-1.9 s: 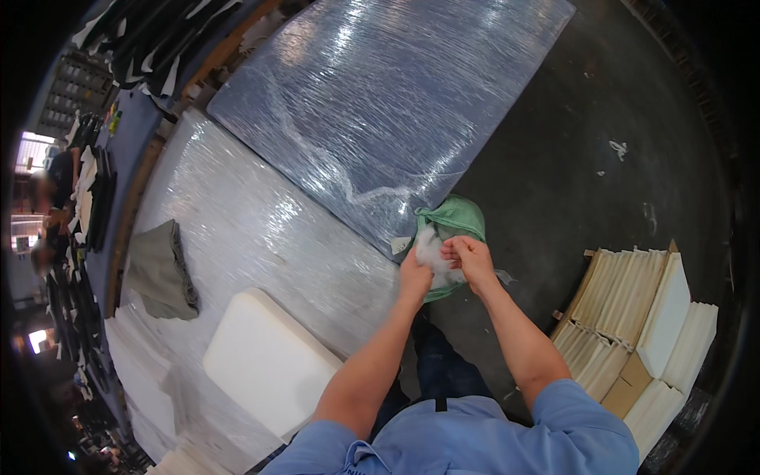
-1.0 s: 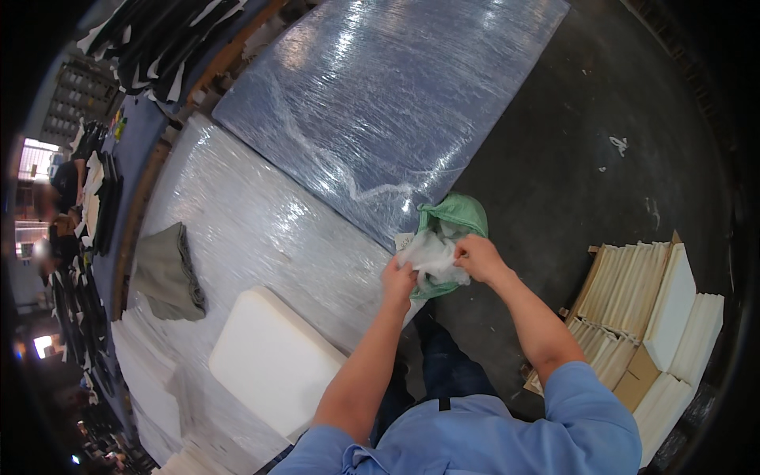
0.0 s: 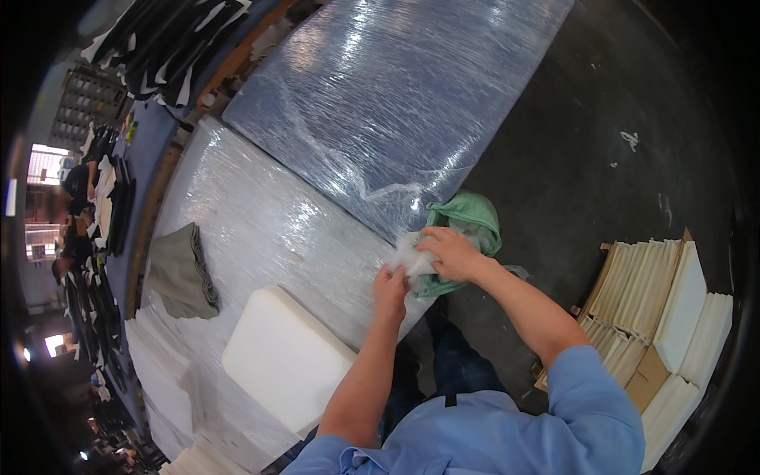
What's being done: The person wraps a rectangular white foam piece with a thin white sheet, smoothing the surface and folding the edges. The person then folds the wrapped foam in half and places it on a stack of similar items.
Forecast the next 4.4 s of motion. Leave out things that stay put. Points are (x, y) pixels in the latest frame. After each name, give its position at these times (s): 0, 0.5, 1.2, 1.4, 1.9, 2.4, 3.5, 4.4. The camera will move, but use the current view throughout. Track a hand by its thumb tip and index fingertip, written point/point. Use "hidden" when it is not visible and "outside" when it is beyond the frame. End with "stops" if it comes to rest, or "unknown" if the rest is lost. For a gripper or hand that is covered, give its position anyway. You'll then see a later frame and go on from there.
white fiber stuffing wad: (412, 258) (405, 265) (396, 263) (393, 256) (402, 259) (406, 254) (353, 288) (359, 334)
left hand: (403, 265)/(403, 257) (383, 269)/(389, 271) (389, 263)/(389, 258) (404, 265)/(402, 268) (405, 265)/(404, 265) (412, 263)/(411, 259) (336, 292)/(355, 281) (359, 338)/(362, 326)
right hand: (434, 259)/(425, 250) (475, 245)/(473, 236) (411, 272)/(411, 256) (409, 270)/(417, 260) (420, 278)/(422, 260) (426, 272)/(424, 264) (401, 290)/(404, 288) (411, 265)/(408, 241)

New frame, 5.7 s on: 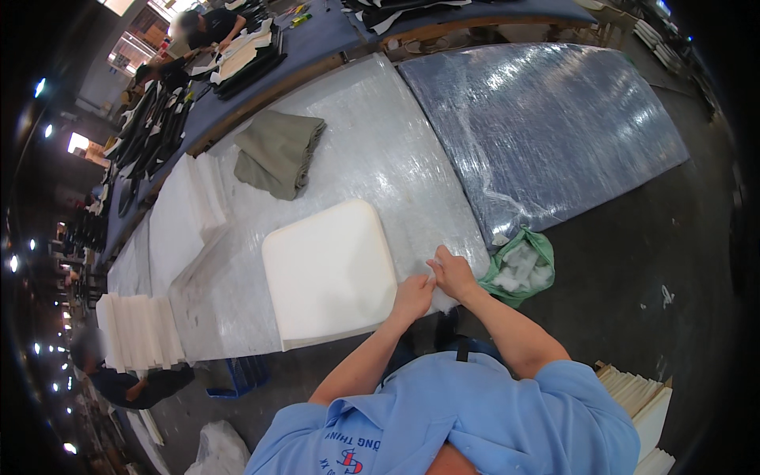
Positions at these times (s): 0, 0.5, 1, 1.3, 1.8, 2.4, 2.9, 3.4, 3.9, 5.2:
white fiber stuffing wad: (437, 292) (440, 295) (471, 290) (462, 289) (446, 267) (317, 274) (289, 266) (284, 260) (280, 254) (287, 257)
left hand: (435, 277)/(428, 288) (430, 287)/(436, 289) (460, 289)/(469, 284) (449, 284)/(457, 281) (426, 279)/(435, 274) (301, 278)/(302, 267) (282, 283)/(285, 274) (274, 261)/(280, 263) (270, 248)/(276, 245) (292, 278)/(291, 274)
right hand: (428, 262)/(438, 256) (502, 240)/(510, 240) (481, 250)/(474, 255) (475, 267)/(471, 265) (467, 246)/(463, 243) (333, 271)/(340, 275) (290, 252)/(295, 255) (289, 253)/(295, 253) (283, 259)/(289, 261) (289, 239)/(297, 235)

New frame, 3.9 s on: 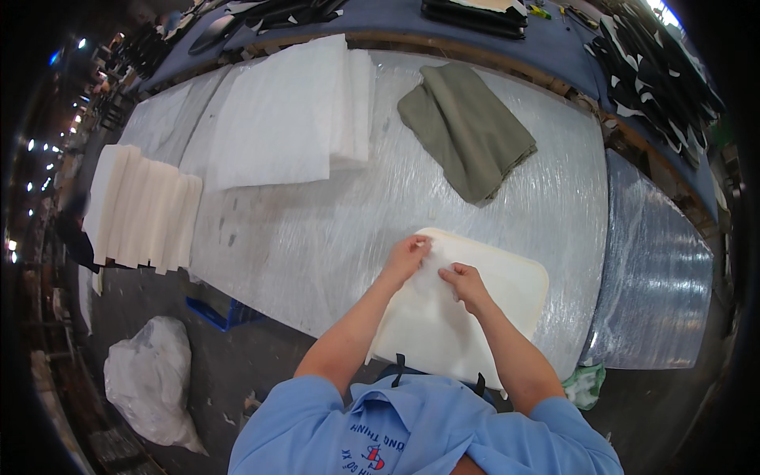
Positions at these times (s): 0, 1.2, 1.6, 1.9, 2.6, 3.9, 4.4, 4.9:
white fiber stuffing wad: (436, 260) (428, 259) (431, 247) (441, 245) (431, 242) (439, 253) (459, 281) (470, 294)
left hand: (428, 246)/(431, 243) (428, 292)/(425, 284) (416, 252)/(410, 236) (426, 237)/(428, 234) (420, 241)/(420, 225) (434, 261)/(428, 235) (456, 285)/(453, 282) (469, 277)/(470, 284)
right hand: (439, 271)/(441, 276) (442, 242)/(449, 240) (445, 242)/(452, 239) (449, 254)/(453, 261) (436, 249)/(444, 244) (439, 238)/(435, 235) (484, 258)/(461, 258) (479, 305)/(480, 291)

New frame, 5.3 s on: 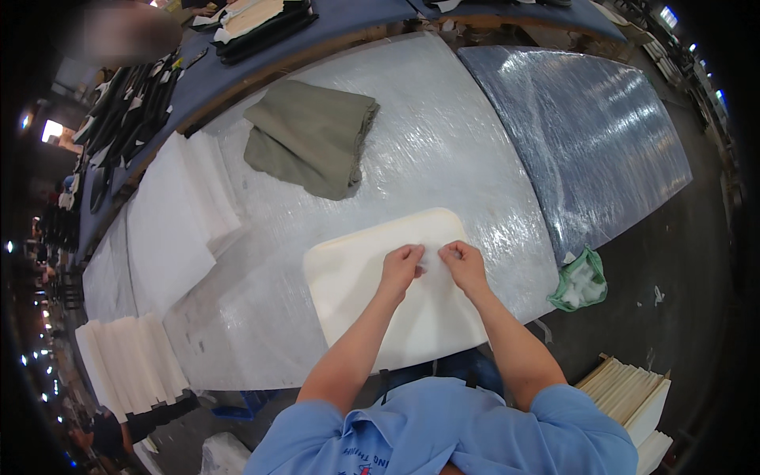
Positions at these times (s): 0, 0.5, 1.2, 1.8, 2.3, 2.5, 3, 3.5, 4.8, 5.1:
white fiber stuffing wad: (430, 258) (441, 225) (440, 221) hidden hidden hidden hidden hidden hidden hidden
thin white batting sheet: (166, 228) (166, 228) (166, 228) (166, 228) (166, 228) (166, 228) (166, 228) (146, 243) (240, 268) (245, 264)
left hand: (422, 245)/(426, 253) (440, 240)/(435, 214) (435, 243)/(426, 213) (367, 260)/(337, 245) (341, 247)/(319, 236) (341, 247)/(316, 236) (221, 255)/(233, 252) (144, 251)/(149, 247) (212, 338)/(213, 327) (172, 344)/(165, 316)
right hand: (440, 250)/(442, 253) (442, 223)/(448, 218) (448, 218)/(444, 215) (427, 242)/(424, 213) (430, 243)/(426, 213) (427, 243)/(423, 212) (451, 296)/(465, 272) (337, 304)/(338, 291) (287, 245)/(283, 234) (304, 167)/(300, 139)

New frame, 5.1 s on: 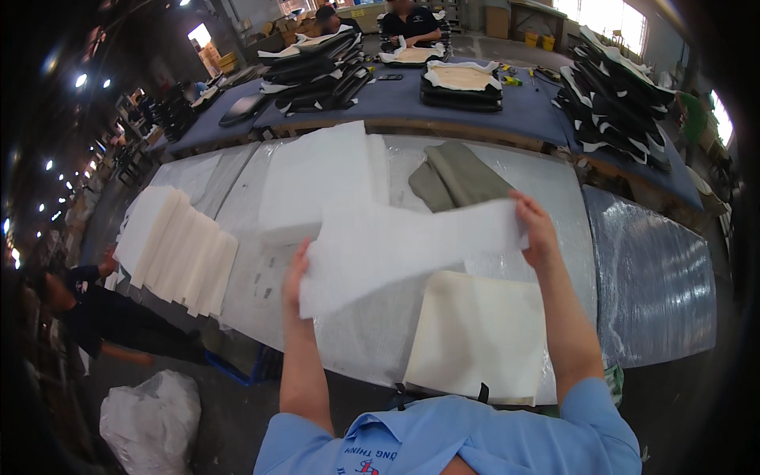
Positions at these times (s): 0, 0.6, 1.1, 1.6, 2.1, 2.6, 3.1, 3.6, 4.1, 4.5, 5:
thin white batting sheet: (404, 247) (461, 231) (481, 281) (478, 319) (476, 329) (473, 330) (475, 329) (472, 324) (470, 329) (472, 328) (468, 332)
left hand: (307, 259)/(307, 237) (367, 265)/(358, 273) (397, 235)/(399, 241) (432, 255)/(424, 257) (427, 286)/(420, 297) (409, 281)/(405, 294) (426, 266)/(415, 275) (412, 266)/(406, 273) (417, 309)/(411, 318) (409, 303)/(404, 310) (396, 332)/(397, 343)
right hand: (516, 205)/(511, 190) (605, 228)/(597, 225) (589, 220)/(584, 223) (549, 260)/(556, 262) (545, 306)/(544, 315) (552, 309)/(550, 318) (546, 286)/(548, 296) (554, 291)/(554, 300) (542, 319)/(542, 331) (549, 318)/(548, 329) (544, 347)/(541, 356)

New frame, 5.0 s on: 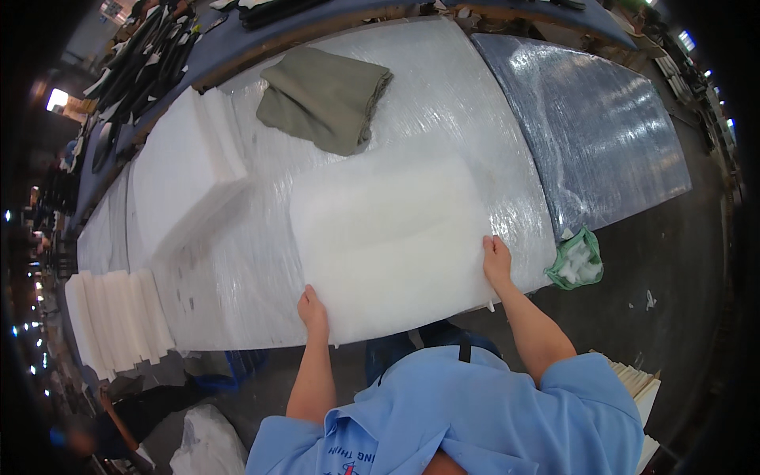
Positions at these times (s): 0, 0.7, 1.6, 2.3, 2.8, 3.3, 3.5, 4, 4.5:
thin white batting sheet: (389, 246) (392, 246) (391, 245) (393, 239) (387, 239) (394, 235) (385, 238) (388, 234) (384, 230)
left hand: (307, 282)/(318, 291) (332, 315)/(335, 316) (311, 272)/(316, 286) (307, 260)/(316, 269) (290, 232)/(295, 247) (299, 187)/(308, 206) (298, 177)/(302, 189) (286, 187)/(288, 196) (293, 191)/(298, 204)
right hand: (485, 235)/(487, 246) (484, 275)/(489, 283) (476, 230)/(485, 239) (485, 221)/(489, 232) (480, 186)/(482, 197) (457, 150)/(467, 164) (431, 148)/(453, 150) (459, 146)/(473, 145) (450, 142)/(459, 150)

